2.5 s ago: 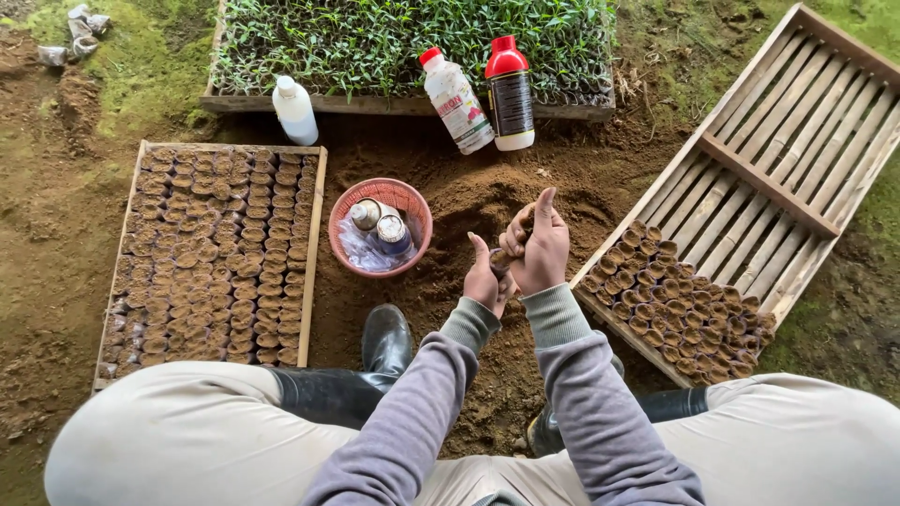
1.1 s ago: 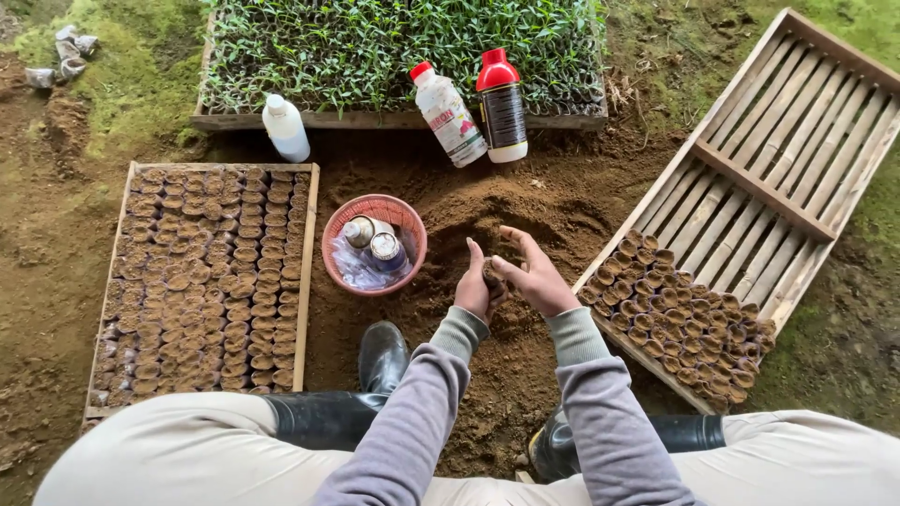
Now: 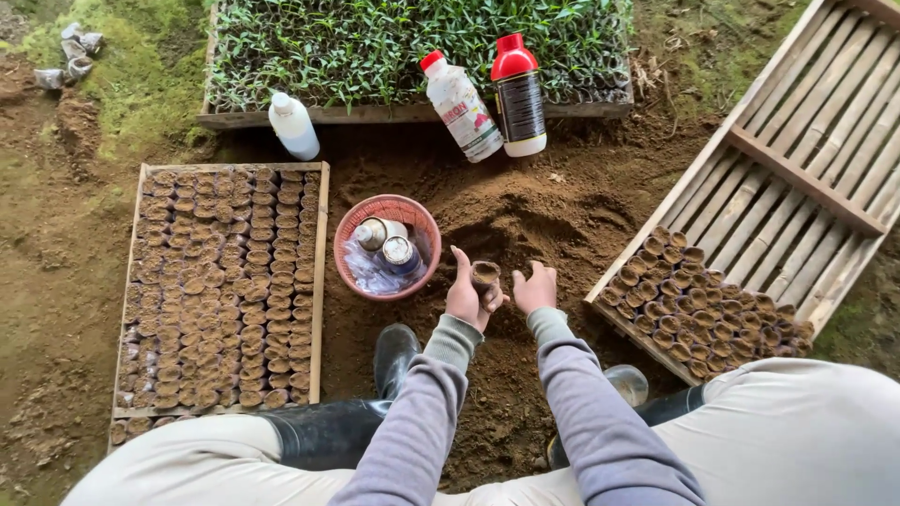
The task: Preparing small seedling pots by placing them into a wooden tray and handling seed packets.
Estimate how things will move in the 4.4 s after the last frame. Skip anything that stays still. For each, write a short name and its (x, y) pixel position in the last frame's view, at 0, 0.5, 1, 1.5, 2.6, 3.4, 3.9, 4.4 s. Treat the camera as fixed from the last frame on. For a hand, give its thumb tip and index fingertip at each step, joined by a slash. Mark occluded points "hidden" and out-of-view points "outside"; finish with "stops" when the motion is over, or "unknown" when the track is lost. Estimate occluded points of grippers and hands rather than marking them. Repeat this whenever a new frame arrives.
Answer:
small soil-filled seedling pot: (485, 277) (485, 274) (512, 286) (514, 290) (502, 290) stops
left hand: (453, 250)/(490, 286) (453, 248)/(491, 283) (479, 254)/(513, 297) (483, 259)/(525, 297) (477, 252)/(515, 287) (478, 250)/(509, 290) (478, 255)/(507, 295) (473, 257)/(509, 294)
right hand: (516, 272)/(531, 263) (514, 254)/(515, 256) (584, 210)/(556, 247) (583, 218)/(558, 266) (498, 283)/(502, 243) (496, 289)/(499, 243) (498, 291)/(499, 248) (511, 281)/(515, 247)

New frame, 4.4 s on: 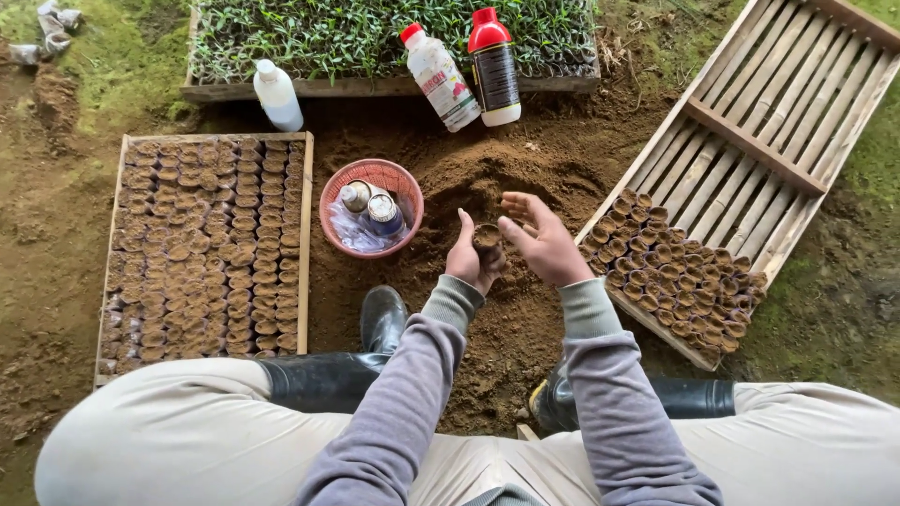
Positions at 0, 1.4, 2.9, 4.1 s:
small soil-filled seedling pot: (487, 240) (479, 241) (484, 237) (634, 249)
left hand: (461, 208)/(496, 242) (462, 219)/(481, 233) (463, 217)/(487, 218) (632, 366)/(616, 333)
right hand: (498, 223)/(500, 194) (481, 255)/(476, 223) (480, 253)/(481, 206) (628, 255)/(632, 239)

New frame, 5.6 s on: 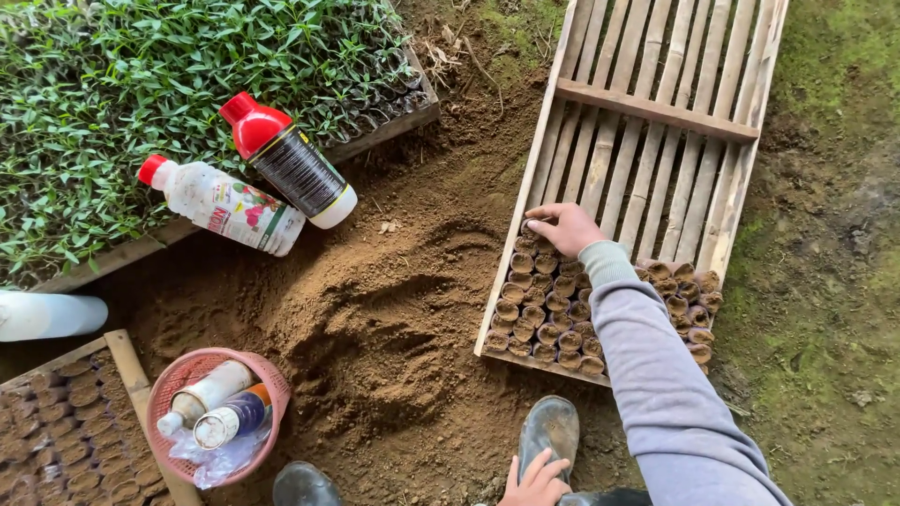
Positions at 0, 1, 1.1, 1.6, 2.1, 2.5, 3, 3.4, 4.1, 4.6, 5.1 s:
left hand: outside/(568, 500) outside/(541, 458) (517, 468)/(494, 432) (350, 404)/(310, 404) (375, 376)/(373, 364) (322, 380)/(293, 388) (321, 362)/(310, 362) (327, 366)/(326, 354) (385, 396)/(377, 392) (334, 375)/(327, 360) (317, 364)/(314, 350)
right hand: (528, 224)/(523, 217) (495, 263)/(490, 246) (447, 308)/(439, 299) (442, 376)/(458, 344) (397, 360)/(422, 348) (441, 314)/(447, 302) (407, 317)/(411, 304) (406, 311)/(389, 311) (413, 394)/(415, 381) (434, 324)/(424, 313) (411, 325)/(415, 314)

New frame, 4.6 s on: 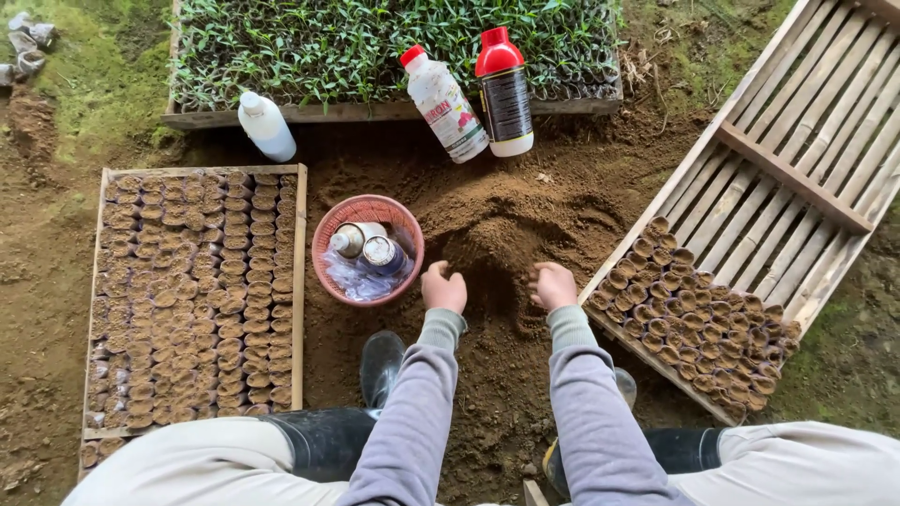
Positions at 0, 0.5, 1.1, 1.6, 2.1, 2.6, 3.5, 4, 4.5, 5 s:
small clear plastic seedling bag: hidden hidden hidden hidden hidden hidden (479, 284) (489, 296) (505, 288) (497, 290)
left hand: (452, 276)/(446, 265) (460, 253)/(447, 249) (462, 250)/(456, 253) (493, 239)/(488, 229) (484, 299)/(472, 284) (425, 299)/(394, 274) (468, 291)/(461, 277) (480, 299)/(464, 272) (493, 313)/(497, 290) (497, 302)/(497, 299)
right hand: (543, 273)/(534, 264) (536, 260)/(532, 258) (523, 238)/(514, 246) (541, 228)/(515, 230) (511, 271)/(519, 281) (492, 288)/(499, 295) (508, 274)/(492, 271) (500, 301)/(498, 275) (517, 297)/(511, 262) (507, 303)/(506, 272)

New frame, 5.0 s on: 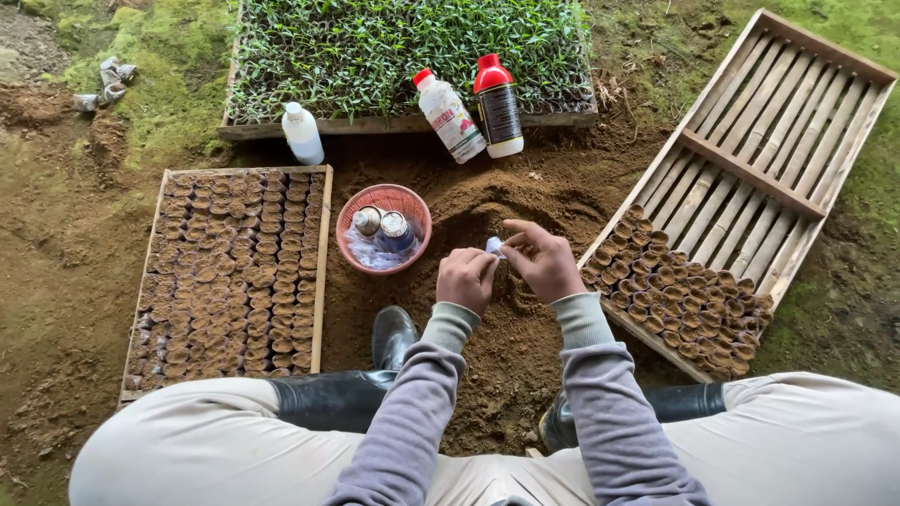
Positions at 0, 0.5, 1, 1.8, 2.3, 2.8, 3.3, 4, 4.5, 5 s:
small clear plastic seedling bag: (495, 246) (505, 259) (508, 251) (511, 255) (510, 251) (505, 251) (515, 251) (513, 254) stops
left hand: (496, 262)/(496, 261) (499, 265)/(498, 268) (501, 264)/(501, 265) (507, 274)/(503, 258) (508, 266)/(507, 265) (508, 263)/(503, 260) (516, 271)/(517, 259) (517, 285)/(516, 262) (522, 304)/(516, 269) (525, 307)/(516, 273)
right hand: (503, 252)/(501, 223) (504, 248)/(504, 245) (517, 241)/(516, 243) (513, 238)/(513, 255) (518, 232)/(514, 245) (515, 237)/(513, 248) (523, 231)/(521, 246) (518, 233)/(516, 248) (515, 229)/(510, 250) (511, 236)/(508, 257)

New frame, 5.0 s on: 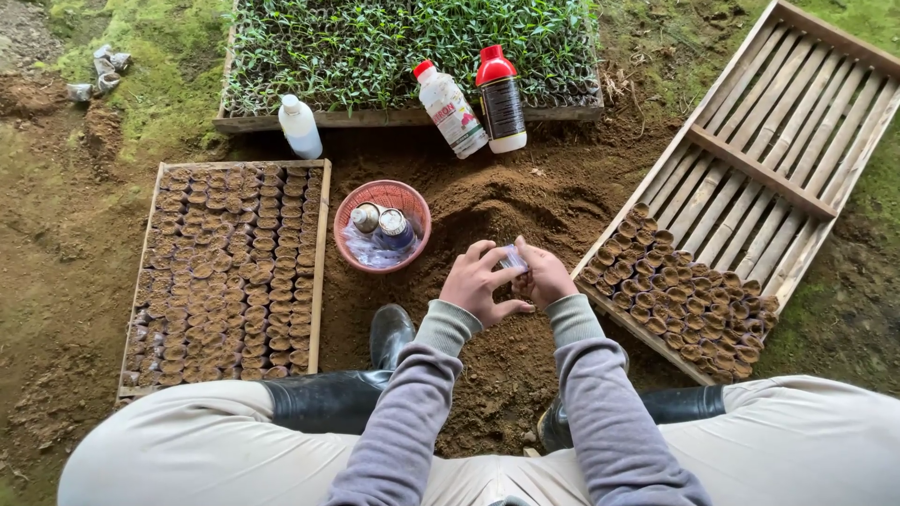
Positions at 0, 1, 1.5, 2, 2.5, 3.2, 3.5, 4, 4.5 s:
small clear plastic seedling bag: (512, 259) (511, 267) (511, 264) (505, 263) (489, 249) (494, 241) hidden hidden hidden
left hand: (527, 308)/(519, 273) (512, 323)/(515, 276) (522, 332)/(515, 273) (507, 332)/(505, 272) (488, 315)/(491, 261) (487, 258)/(497, 254) (489, 259)/(499, 253) (485, 261)/(496, 258) (485, 264)/(495, 251)
right hand: (514, 235)/(511, 255) (515, 244)/(503, 258) (512, 242)/(499, 257) (514, 249)/(509, 262) (531, 236)/(530, 248) (544, 206)/(526, 218) (533, 201)/(514, 224) (514, 205)/(492, 222) (485, 238)/(481, 253)

